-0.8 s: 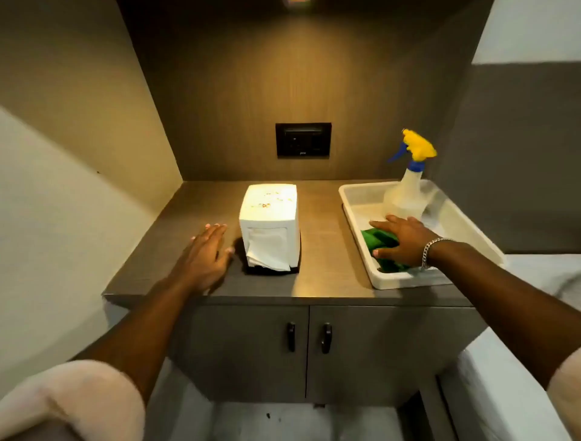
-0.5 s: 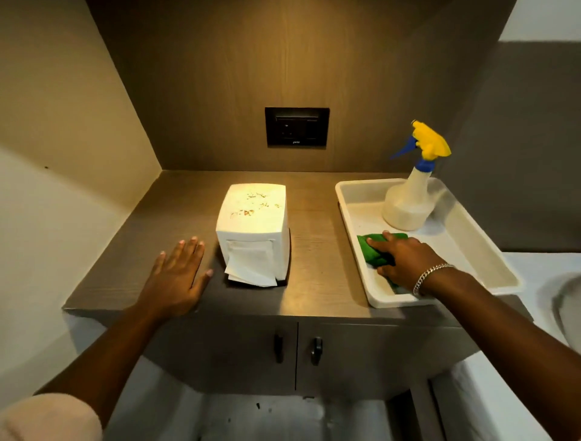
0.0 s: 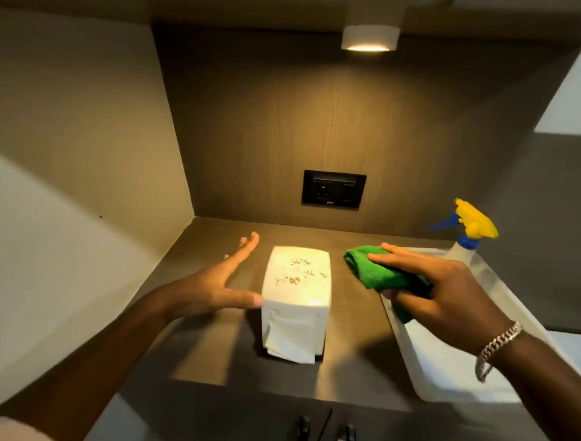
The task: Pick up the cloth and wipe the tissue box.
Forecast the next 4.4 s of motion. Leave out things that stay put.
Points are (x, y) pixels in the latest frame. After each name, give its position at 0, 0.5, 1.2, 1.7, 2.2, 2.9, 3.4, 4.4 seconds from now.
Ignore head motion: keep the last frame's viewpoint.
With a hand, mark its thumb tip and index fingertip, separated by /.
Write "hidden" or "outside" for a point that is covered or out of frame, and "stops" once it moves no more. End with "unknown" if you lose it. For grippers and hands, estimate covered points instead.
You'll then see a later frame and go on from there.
green cloth: (383, 275) (278, 259) (295, 270) (346, 292) (360, 335) (348, 292) (347, 276) outside
white tissue box: (296, 302) (296, 302) (296, 302) (296, 302) (290, 306) (277, 304) (279, 304) (300, 302)
left hand: (264, 301)/(258, 233) (274, 315)/(286, 240) (276, 314)/(287, 242) (279, 317)/(292, 236) (316, 296)/(325, 249) (305, 274)/(318, 245) (306, 273)/(316, 245) (337, 300)/(318, 231)
right hand: (389, 297)/(370, 254) (263, 280)/(267, 254) (283, 289)/(291, 267) (335, 280)/(334, 265) (354, 319)/(357, 298) (335, 295)/(337, 279) (336, 275)/(339, 261) (353, 407)/(365, 380)

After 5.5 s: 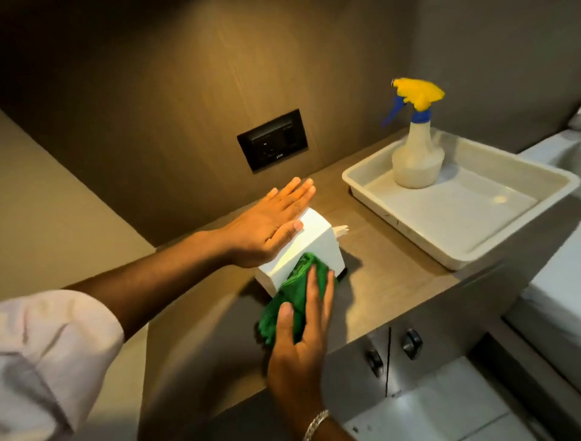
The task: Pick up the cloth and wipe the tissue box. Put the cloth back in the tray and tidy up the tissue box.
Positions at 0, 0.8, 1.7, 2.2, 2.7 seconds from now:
green cloth: (292, 298) (312, 267) (441, 217) (469, 210) (469, 210)
white tissue box: (301, 255) (293, 265) (305, 249) (322, 253) (329, 259)
left hand: (302, 220)/(312, 187) (301, 224)/(310, 189) (347, 255)/(300, 216) (386, 275)/(316, 255) (314, 289)/(294, 265)
right hand: (285, 300)/(315, 264) (323, 262)/(349, 232) (429, 221)/(405, 201) (384, 171)/(371, 159) (356, 169)/(330, 217)

